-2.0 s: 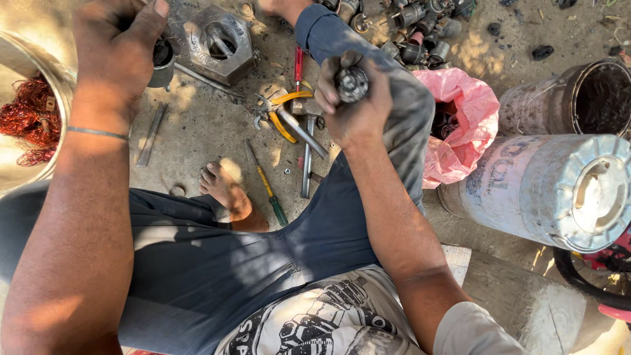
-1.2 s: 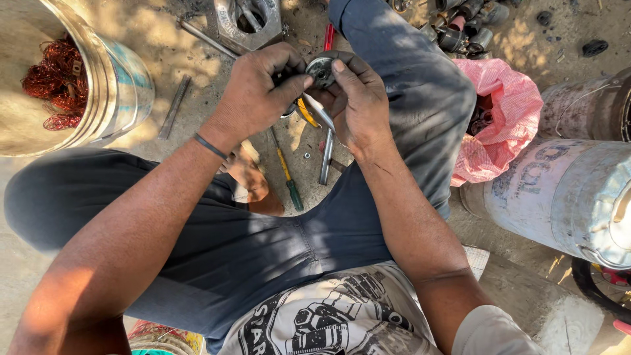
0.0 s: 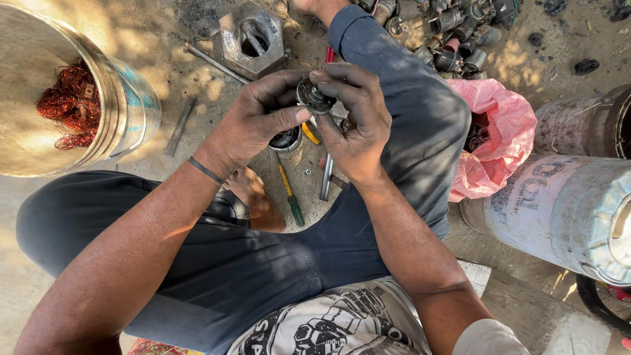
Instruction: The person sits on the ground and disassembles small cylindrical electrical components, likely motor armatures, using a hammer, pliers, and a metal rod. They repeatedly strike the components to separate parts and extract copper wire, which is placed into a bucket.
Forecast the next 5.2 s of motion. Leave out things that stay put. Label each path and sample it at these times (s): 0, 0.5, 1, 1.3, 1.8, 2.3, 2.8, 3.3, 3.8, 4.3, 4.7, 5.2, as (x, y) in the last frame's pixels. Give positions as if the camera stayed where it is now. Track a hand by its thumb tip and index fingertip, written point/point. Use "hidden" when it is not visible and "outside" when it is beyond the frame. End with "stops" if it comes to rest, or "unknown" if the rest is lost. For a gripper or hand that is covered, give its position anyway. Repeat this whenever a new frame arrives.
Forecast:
round metal motor end cap: (314, 95) (305, 94) (297, 100) (295, 102) (289, 90) (263, 63) (259, 49) (269, 79) (276, 92) (273, 98) (298, 107) (298, 113)
cylindrical metal motor casing: (285, 136) (280, 134) (270, 128) (269, 129) (264, 120) (236, 103) (235, 91) (247, 123) (251, 132) (256, 135) (271, 133) (272, 142)
yellow-handled pliers: (309, 131) (309, 131) (309, 131) (309, 131) (309, 131) (309, 131) (309, 85) (236, 112) (289, 150) (250, 167) (255, 167) (275, 136)
left hand: (308, 113)/(316, 79) (301, 115)/(305, 76) (302, 127)/(301, 88) (304, 131)/(298, 91) (293, 115)/(294, 77) (262, 95)/(265, 38) (266, 86)/(257, 25) (279, 111)/(275, 54) (282, 125)/(285, 76) (284, 123)/(285, 76) (289, 98)/(284, 109) (289, 104)/(301, 111)
right hand: (311, 105)/(322, 88) (306, 109)/(318, 88) (311, 114)/(308, 96) (305, 114)/(306, 100) (326, 93)/(322, 81) (298, 110)/(310, 84) (304, 117)/(305, 97) (315, 111)/(319, 87) (340, 107)/(356, 87) (320, 131)/(325, 107) (309, 117)/(318, 102) (313, 112)/(320, 101)

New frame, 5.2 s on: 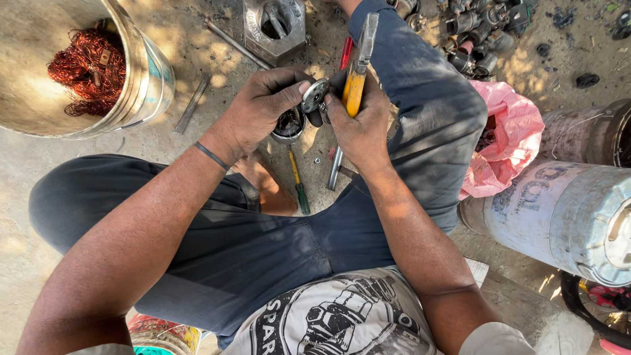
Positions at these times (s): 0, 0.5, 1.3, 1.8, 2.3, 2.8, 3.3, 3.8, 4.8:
round metal motor end cap: (314, 97) (319, 102) (309, 98) (306, 99) (302, 93) (296, 94) (278, 76) (285, 66) (290, 65)
cylindrical metal motor casing: (287, 124) (288, 123) (293, 139) hidden hidden hidden (275, 114) (274, 115) (284, 118)
yellow-handled pliers: (358, 73) (348, 77) (339, 75) (334, 77) (346, 109) (326, 110) (366, 100) (332, 112) (339, 99)
left hand: (308, 86)/(317, 95) (322, 133)/(323, 87) (324, 125)/(314, 80) (317, 125)/(309, 81) (311, 109)/(299, 70) (312, 111)/(298, 70) (300, 86)/(289, 73) (268, 64)/(276, 54) (281, 62)/(300, 44)
right hand: (328, 97)/(336, 87) (321, 104)/(333, 86) (330, 100)/(331, 88) (335, 105)/(342, 86) (353, 118)/(365, 100) (348, 131)/(356, 106) (354, 128)/(373, 100) (316, 141)/(326, 128) (316, 125)/(332, 116)

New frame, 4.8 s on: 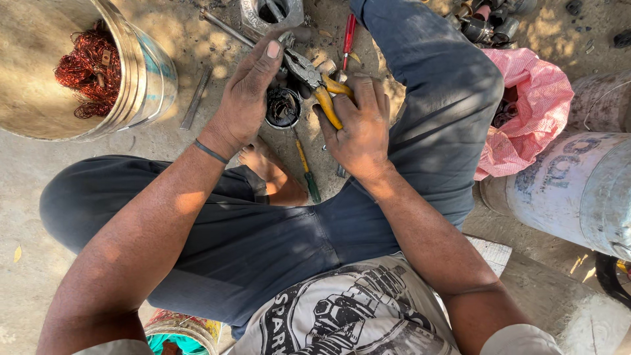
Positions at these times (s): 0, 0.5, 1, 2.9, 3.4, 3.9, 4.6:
round metal motor end cap: (284, 51) hidden hidden hidden (229, 42) (238, 49) (243, 50)
cylindrical metal motor casing: (282, 108) (277, 112) (273, 115) (231, 98) stops
yellow-handled pliers: (320, 89) (315, 112) (312, 117) (347, 79) (332, 85) (297, 102) (285, 98)
left hand: (272, 50)/(294, 28) (303, 67)/(283, 64) (298, 59)/(279, 87) (243, 62)/(237, 53) (201, 20)/(251, 33) (207, 27)/(258, 35) (207, 26)/(261, 31)
right hand: (317, 113)/(333, 103) (307, 142)/(313, 138) (304, 145)/(312, 135) (338, 110)/(352, 105) (330, 129)/(347, 97) (298, 141)/(304, 96) (286, 138)/(292, 95)

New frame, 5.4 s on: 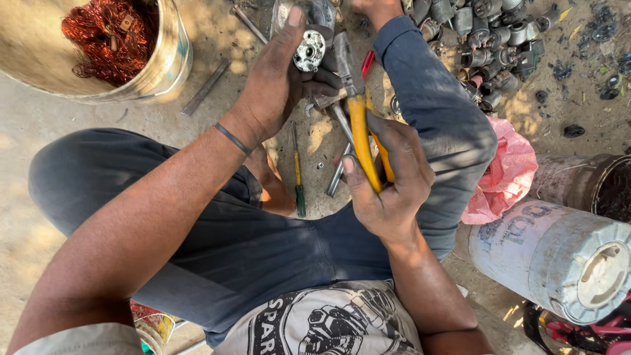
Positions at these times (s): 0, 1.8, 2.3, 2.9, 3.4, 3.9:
round metal motor end cap: (309, 51) hidden hidden hidden (304, 34) (296, 46)
yellow-handled pliers: (357, 110) (315, 124) (311, 120) (326, 116) (380, 78) (428, 54)
left hand: (293, 21)/(328, 41) (267, 20)/(278, 40) unknown
right hand: (335, 147)/(361, 109) (309, 129)/(317, 132) (309, 130)/(317, 132) (315, 132)/(321, 115) (338, 117)/(357, 88) (357, 97)/(361, 89)

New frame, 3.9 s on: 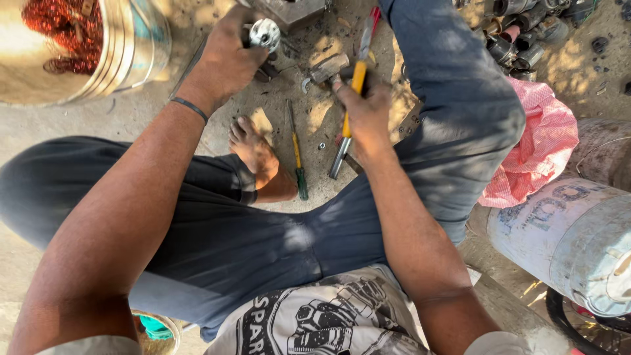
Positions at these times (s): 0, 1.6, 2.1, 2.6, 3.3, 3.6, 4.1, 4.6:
round metal motor end cap: (264, 35) hidden (223, 77) (228, 89) (233, 91) (235, 92) (239, 94) (240, 95)
yellow-handled pliers: (359, 73) (318, 100) (303, 95) (324, 102) stops
green and yellow screwdriver: (297, 152) (297, 152) (297, 152) (300, 154) (293, 75) (307, 59) (291, 78) (268, 70)
right hand: (336, 89)/(342, 78) (307, 117)/(319, 97) (293, 126)/(300, 108) (287, 140)/(298, 131) (290, 85)/(299, 77) (285, 70)/(285, 63) (270, 77)/(267, 70) (249, 75)/(251, 71)

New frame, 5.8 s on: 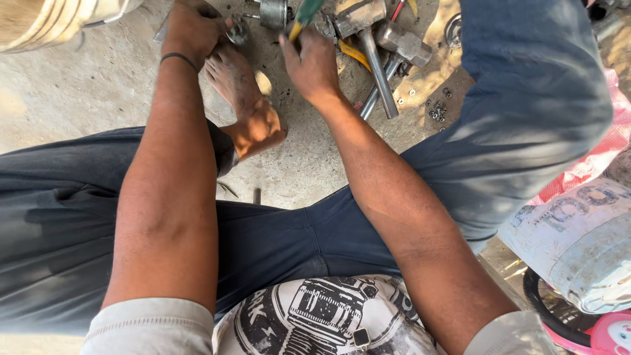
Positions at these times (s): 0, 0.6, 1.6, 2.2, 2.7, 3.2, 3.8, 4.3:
round metal motor end cap: (237, 31) outside hidden outside outside outside (496, 112) (463, 86)
yellow-handled pliers: (344, 44) (344, 44) (344, 44) (344, 44) (343, 62) (389, 47) (399, 68) (383, 68)
green and yellow screwdriver: (297, 28) (290, 93) stops
left hand: (231, 19)/(224, 22) outside outside outside outside outside outside/(511, 107) outside/(478, 90)
right hand: (282, 41)/(288, 43) (320, 11)/outside outside/(369, 5) (326, 77)/(362, 53) (325, 83)/(344, 74) (394, 117)/(371, 91) (412, 162)/(371, 128) (363, 168)/(343, 151)

